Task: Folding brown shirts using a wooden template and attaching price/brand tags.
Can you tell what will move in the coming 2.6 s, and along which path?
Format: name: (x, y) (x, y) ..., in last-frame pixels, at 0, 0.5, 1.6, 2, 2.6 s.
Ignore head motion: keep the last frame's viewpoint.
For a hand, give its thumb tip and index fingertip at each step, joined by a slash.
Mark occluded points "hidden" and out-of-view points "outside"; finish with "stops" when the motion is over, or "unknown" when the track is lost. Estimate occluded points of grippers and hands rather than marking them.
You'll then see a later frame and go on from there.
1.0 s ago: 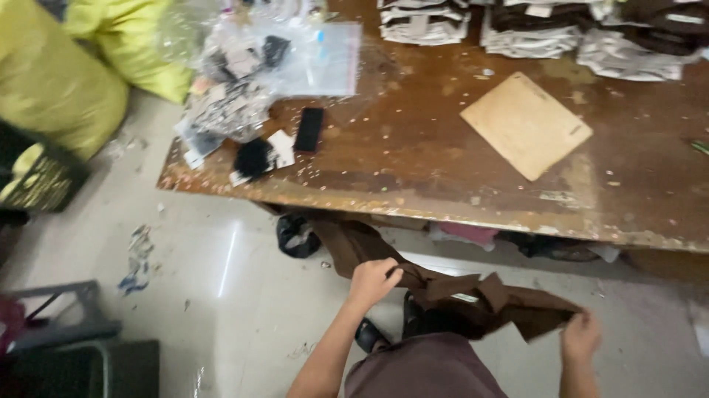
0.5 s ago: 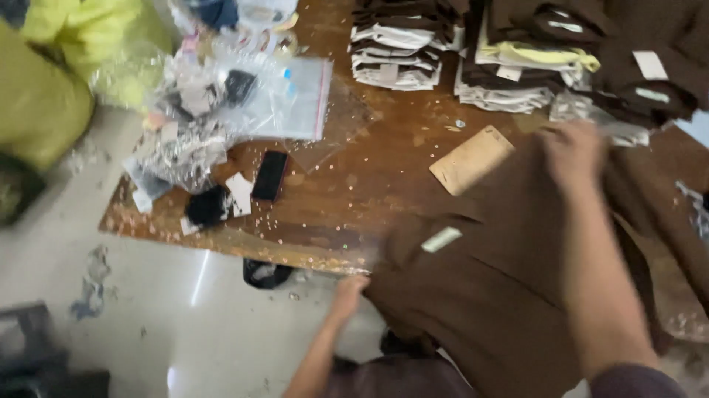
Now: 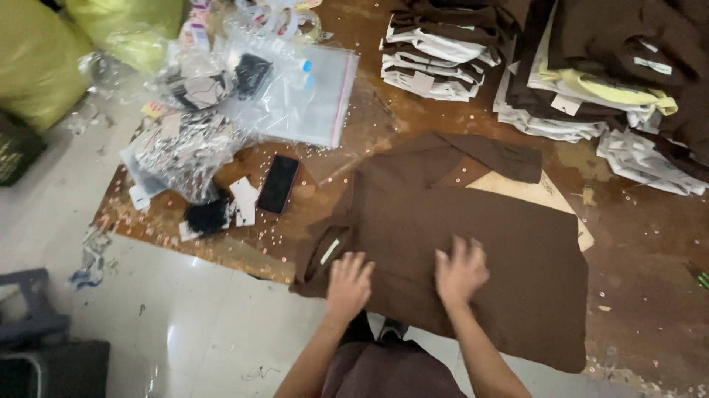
brown long-sleeved shirt: (443, 243) (440, 231) (438, 228) (443, 223) (458, 223)
left hand: (365, 281)/(368, 262) (403, 192)/(401, 168) (345, 199)/(343, 182) (367, 197)/(362, 177) (388, 188)/(382, 170)
right hand: (440, 252)/(455, 237) (492, 193)/(511, 186) (488, 224)/(509, 212) (506, 217)/(525, 209) (529, 207)/(544, 196)

